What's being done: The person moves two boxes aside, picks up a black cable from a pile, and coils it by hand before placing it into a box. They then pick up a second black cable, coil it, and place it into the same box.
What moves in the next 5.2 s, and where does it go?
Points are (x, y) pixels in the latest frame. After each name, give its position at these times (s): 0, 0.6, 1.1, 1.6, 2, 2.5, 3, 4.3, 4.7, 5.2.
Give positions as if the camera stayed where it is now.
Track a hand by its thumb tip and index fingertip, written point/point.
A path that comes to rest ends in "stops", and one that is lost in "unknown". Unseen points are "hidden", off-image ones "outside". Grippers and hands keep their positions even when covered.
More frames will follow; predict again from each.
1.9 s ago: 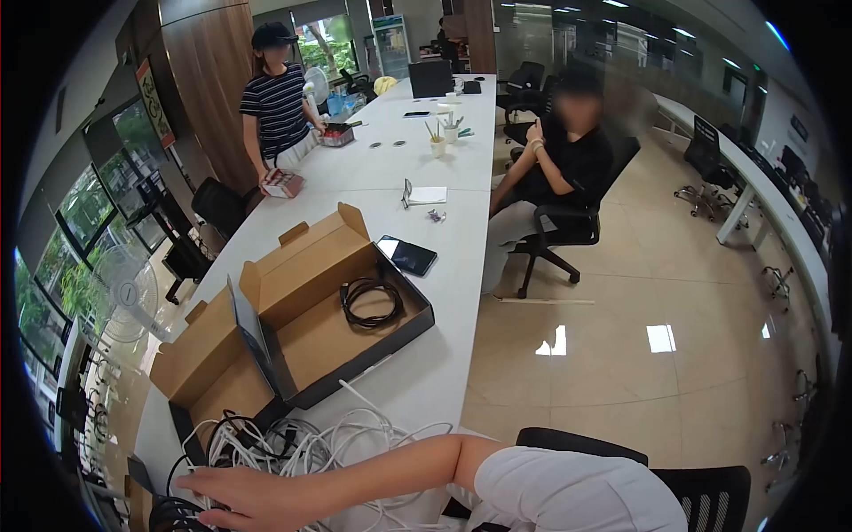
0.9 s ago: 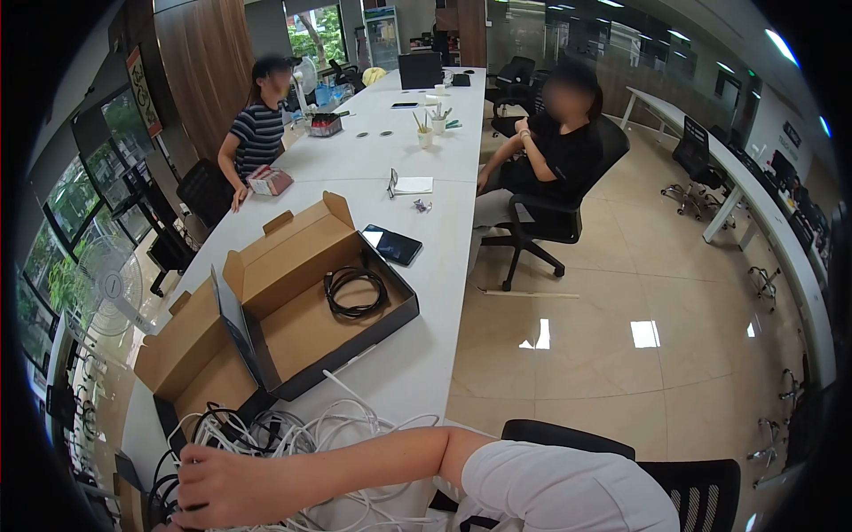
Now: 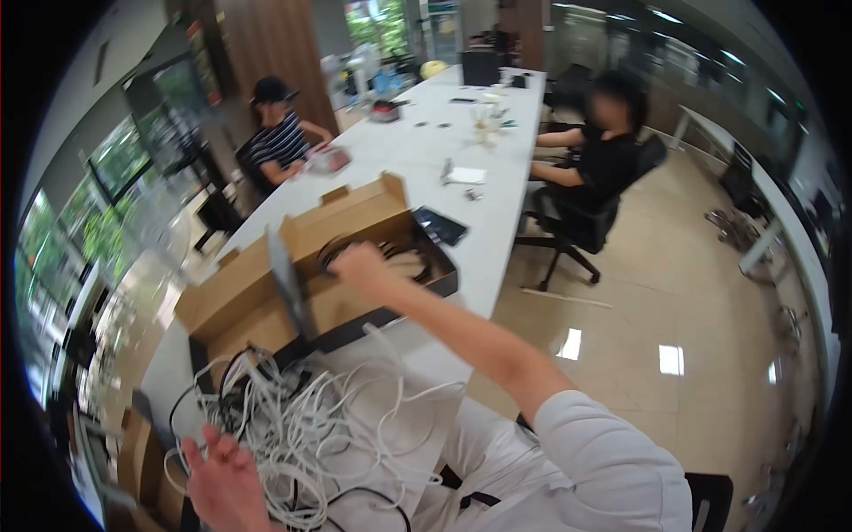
small coiled black cable: (341, 255) (353, 293) stops
thick black power cable: (224, 383) (224, 383) (224, 383) (224, 383) (224, 383) (224, 383) (224, 383) (180, 448) (142, 456) (179, 365)
left hand: (195, 474)/(189, 439) (214, 459)/(217, 436) (217, 455)/(225, 433) (221, 450)/(232, 436) (209, 471)/(217, 456) (212, 431)/(210, 421) (220, 434)/(219, 427) (199, 459)/(198, 458) (179, 469)/(178, 460) (187, 392)/(179, 377)
right hand: (345, 276)/(340, 270) (357, 340)/(343, 323) (360, 362)/(343, 343) (363, 378)/(349, 364) (351, 408)/(336, 400) (358, 421)/(332, 391) (372, 428)/(346, 400) (366, 426)/(341, 394) (351, 407)/(336, 385) (249, 378)/(234, 354)

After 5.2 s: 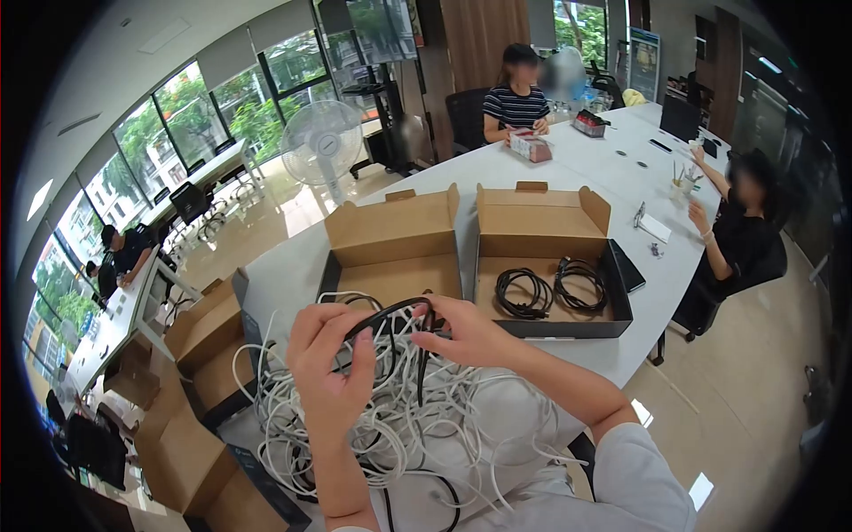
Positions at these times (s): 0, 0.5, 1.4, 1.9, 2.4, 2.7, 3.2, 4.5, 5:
thick black power cable: (393, 317) (428, 233) (455, 217) (414, 224) (389, 287) (410, 279) (434, 263) (356, 264) (454, 242)
left hand: (362, 337)/(362, 318) (388, 324)/(377, 283) (371, 259)/(364, 240) (370, 253)/(375, 259) (337, 254)/(327, 236) (326, 249)/(312, 229) (441, 310)/(452, 296) (223, 282)/(232, 267) (371, 337)/(390, 317)
right hand: (420, 340)/(411, 308) (468, 239)/(456, 221) (521, 222)/(509, 205) (490, 218)/(478, 216) (426, 302)/(396, 298) (425, 262)/(418, 263) (494, 205)/(480, 213) (446, 332)/(446, 277) (427, 343)/(412, 269)

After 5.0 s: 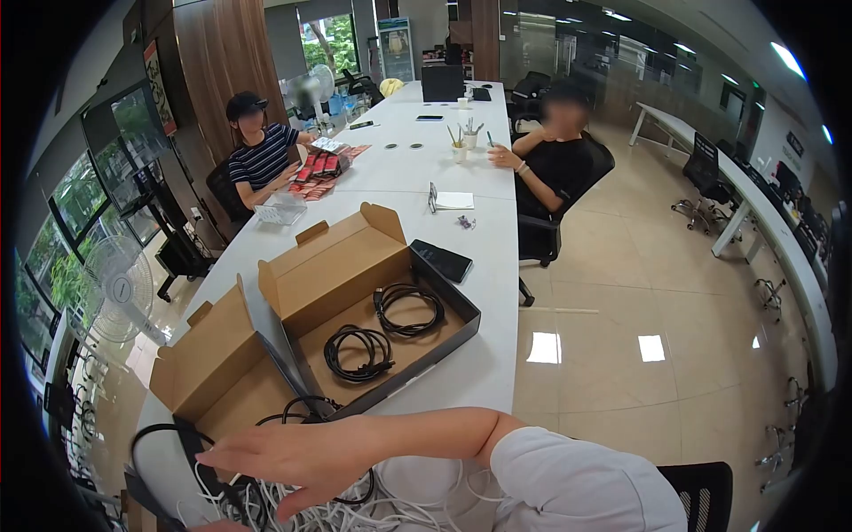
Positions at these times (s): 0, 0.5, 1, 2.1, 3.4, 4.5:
thick black power cable: (206, 452) (260, 470) (209, 454) (271, 471) (237, 427) (219, 449)
left hand: outside (278, 529)/(267, 530) (252, 493)/(240, 495) (228, 488)/(199, 451) (234, 447)/(246, 439) (179, 460)/(206, 426)
right hand: (288, 511)/(213, 461) (229, 449)/(208, 415) (224, 420)/(214, 392) (268, 465)/(252, 456) (230, 383)/(223, 384) (228, 401)/(223, 400)

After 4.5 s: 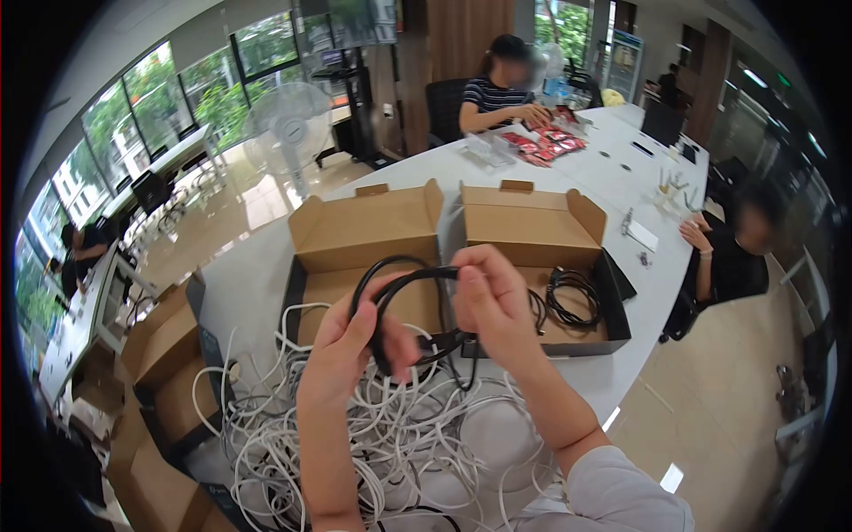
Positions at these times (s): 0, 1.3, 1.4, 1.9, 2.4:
thick black power cable: (415, 313) (409, 316) (439, 322) (439, 352) (455, 346)
left hand: (366, 298)/(410, 283) (308, 292)/(331, 302) (338, 321)/(364, 303) (361, 334)/(370, 363) (412, 336)/(405, 352)
right hand: (463, 275)/(452, 272) (543, 176)/(534, 176) (541, 171)/(533, 173) (490, 233)/(458, 212) (469, 286)/(438, 318)

